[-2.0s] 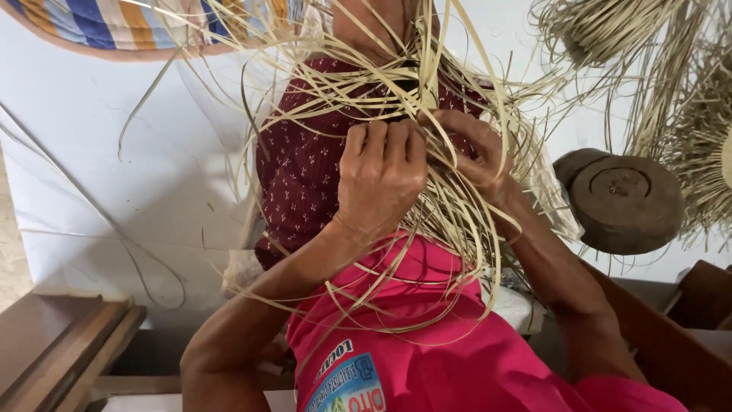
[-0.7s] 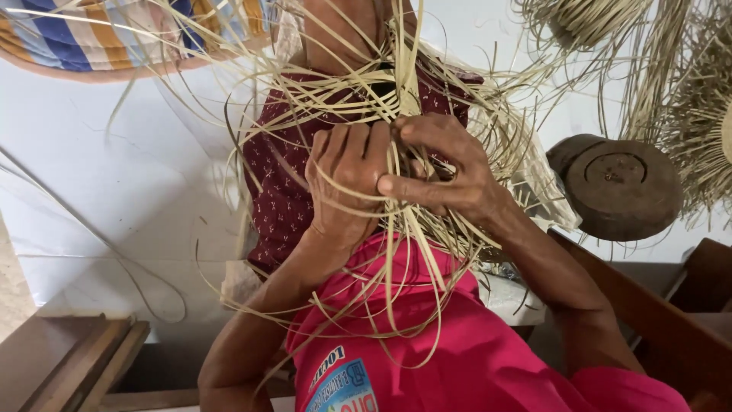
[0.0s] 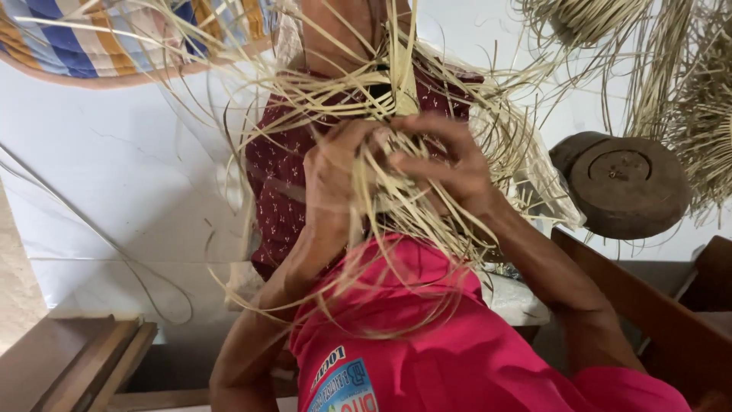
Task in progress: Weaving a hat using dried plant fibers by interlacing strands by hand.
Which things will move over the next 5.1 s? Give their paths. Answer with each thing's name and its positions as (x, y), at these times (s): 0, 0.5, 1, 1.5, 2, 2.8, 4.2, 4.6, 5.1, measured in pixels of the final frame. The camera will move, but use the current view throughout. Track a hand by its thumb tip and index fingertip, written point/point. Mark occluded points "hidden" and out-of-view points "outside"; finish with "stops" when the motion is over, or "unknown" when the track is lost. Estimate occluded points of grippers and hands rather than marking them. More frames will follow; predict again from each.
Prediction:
partly woven straw hat piece with long loose strands: (398, 129) (390, 119) (383, 118) (393, 115) (384, 113) (374, 108) (389, 107) (386, 103) (381, 103)
left hand: (386, 141)/(384, 132) (361, 153)/(363, 126) (368, 133)/(366, 124) (367, 133)/(363, 121) (385, 130)/(379, 115) (385, 120)/(382, 102) (368, 114)/(356, 139) (371, 111)/(356, 113) (354, 112)/(364, 104)
right hand: (404, 173)/(398, 138) (389, 147)/(383, 147) (367, 97)/(373, 99) (408, 130)/(391, 125) (372, 97)/(375, 81) (368, 90)/(378, 96) (416, 127)/(396, 110) (404, 105)/(386, 93) (389, 111)/(374, 97)

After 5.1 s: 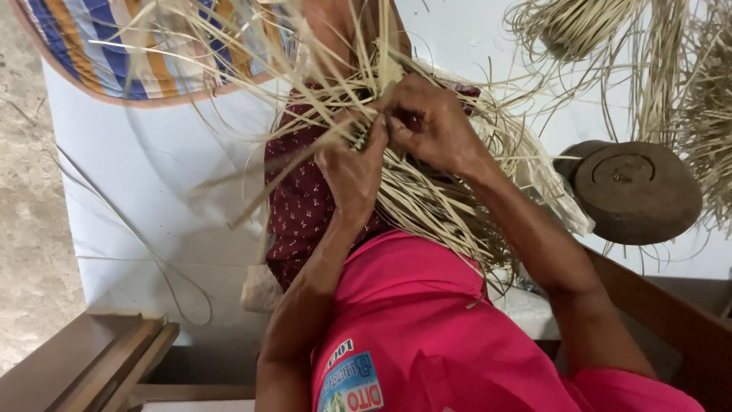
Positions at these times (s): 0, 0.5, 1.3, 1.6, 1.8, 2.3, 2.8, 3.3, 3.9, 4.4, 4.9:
partly woven straw hat piece with long loose strands: (383, 114) (396, 125) (394, 124) (387, 128) (387, 128) (384, 126) stops
left hand: (360, 124)/(369, 116) (370, 120)/(374, 151) (372, 129)/(370, 126) (348, 156)/(348, 161) (352, 154)/(355, 158) (362, 153)/(359, 153) (364, 154)/(363, 156) (363, 149)/(365, 154) (336, 151)/(356, 143) (353, 143)/(354, 131) (351, 145)/(342, 136)
right hand: (391, 121)/(376, 108) (230, 280)/(168, 258) (380, 170)/(404, 129) (382, 172)/(401, 140) (400, 155)/(400, 148) (406, 142)/(386, 117) (373, 132)/(380, 158) (369, 135)/(364, 138) (372, 163)/(370, 157) stops

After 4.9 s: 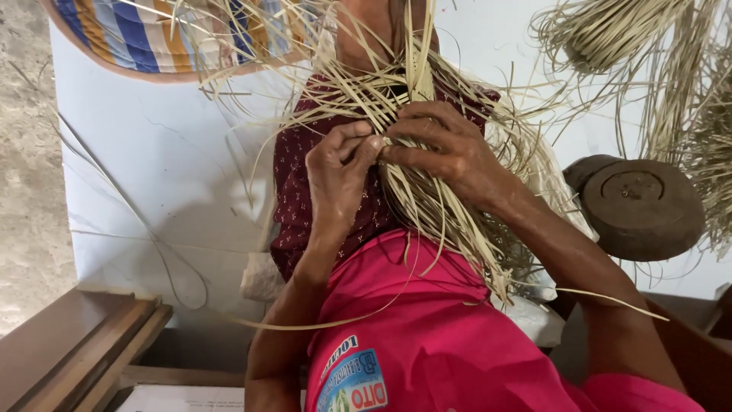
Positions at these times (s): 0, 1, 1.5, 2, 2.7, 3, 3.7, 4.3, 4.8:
left hand: (376, 138)/(367, 128) (388, 144)/(378, 137) (384, 142)/(383, 131) (381, 139)/(382, 131) (390, 135)/(390, 129) (401, 147)/(396, 129) (388, 137)/(390, 136) (392, 134)/(397, 137) (401, 134)/(403, 139)
right hand: (396, 158)/(393, 154) (395, 119)/(381, 116) (391, 135)/(384, 137) (408, 152)/(401, 156) (407, 139)/(396, 124) (399, 95)/(393, 97) (391, 109)/(388, 91) (419, 123)/(406, 109) (406, 156)/(404, 142)

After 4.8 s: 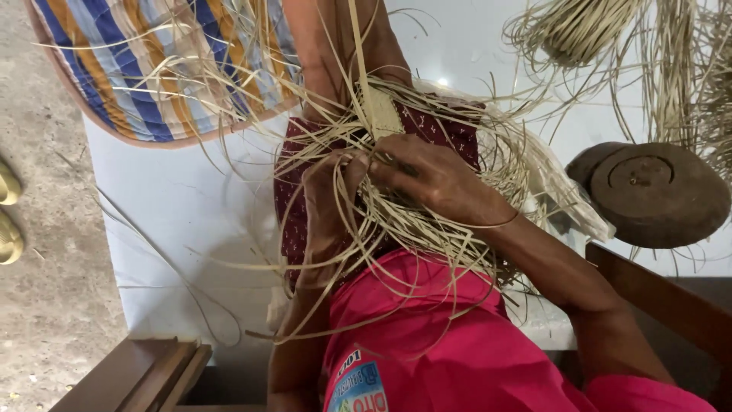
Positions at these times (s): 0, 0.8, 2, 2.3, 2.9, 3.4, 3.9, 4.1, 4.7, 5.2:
left hand: (368, 159)/(372, 163) (372, 159)/(372, 159) (369, 150)/(358, 173) (370, 150)/(362, 170) (338, 122)/(345, 135) (143, 123)/(168, 145) (362, 156)/(375, 174) (374, 139)/(358, 148) (373, 142)/(358, 149) (326, 147)/(363, 166)
right hand: (378, 177)/(371, 166) (377, 175)/(379, 168) (371, 145)/(369, 146) (375, 123)/(377, 123) (399, 238)/(389, 239) (600, 273)/(595, 268) (412, 169)/(387, 152) (399, 169)/(381, 156) (386, 136)/(381, 133) (327, 146)/(329, 107)

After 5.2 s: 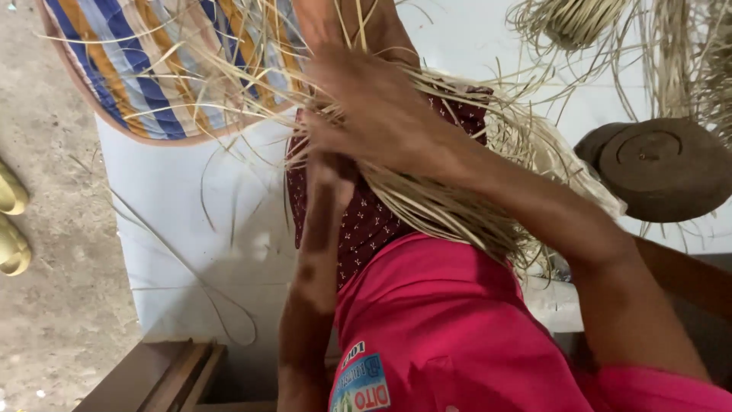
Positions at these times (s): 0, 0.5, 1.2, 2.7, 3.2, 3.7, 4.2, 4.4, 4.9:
left hand: (313, 134)/(352, 151) (356, 142)/(353, 143) (339, 161)/(346, 163) (354, 165)/(354, 157) (353, 166)/(353, 158) (352, 163)/(357, 170) (335, 162)/(343, 158) (339, 170)/(343, 156) (345, 168)/(340, 156)
right hand: (311, 129)/(311, 89) (370, 176)/(385, 136) (378, 173)/(394, 138) (358, 137)/(359, 152) (352, 127)/(365, 131) (359, 146)/(354, 153) (366, 172)/(355, 174) (365, 174)/(357, 174) (345, 152)/(338, 148)

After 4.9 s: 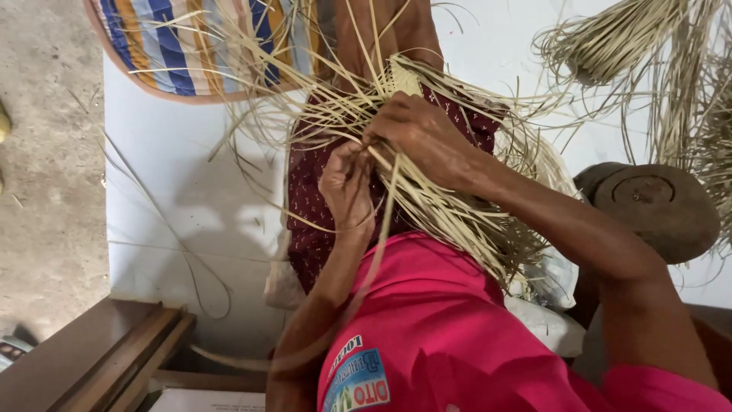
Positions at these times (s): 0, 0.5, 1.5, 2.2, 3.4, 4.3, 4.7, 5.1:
left hand: (368, 156)/(367, 143) (368, 152)/(365, 140) (368, 140)/(368, 137) (366, 138)/(365, 134) (369, 120)/(369, 122) (369, 113)/(369, 113) (374, 108)/(373, 108) (377, 108)/(375, 109)
right hand: (375, 139)/(369, 134) (374, 149)/(370, 153) (385, 150)/(372, 140) (383, 138)/(372, 110) (391, 139)/(378, 141) (392, 141)/(395, 146) (374, 104)/(380, 108) (382, 106)/(378, 111)

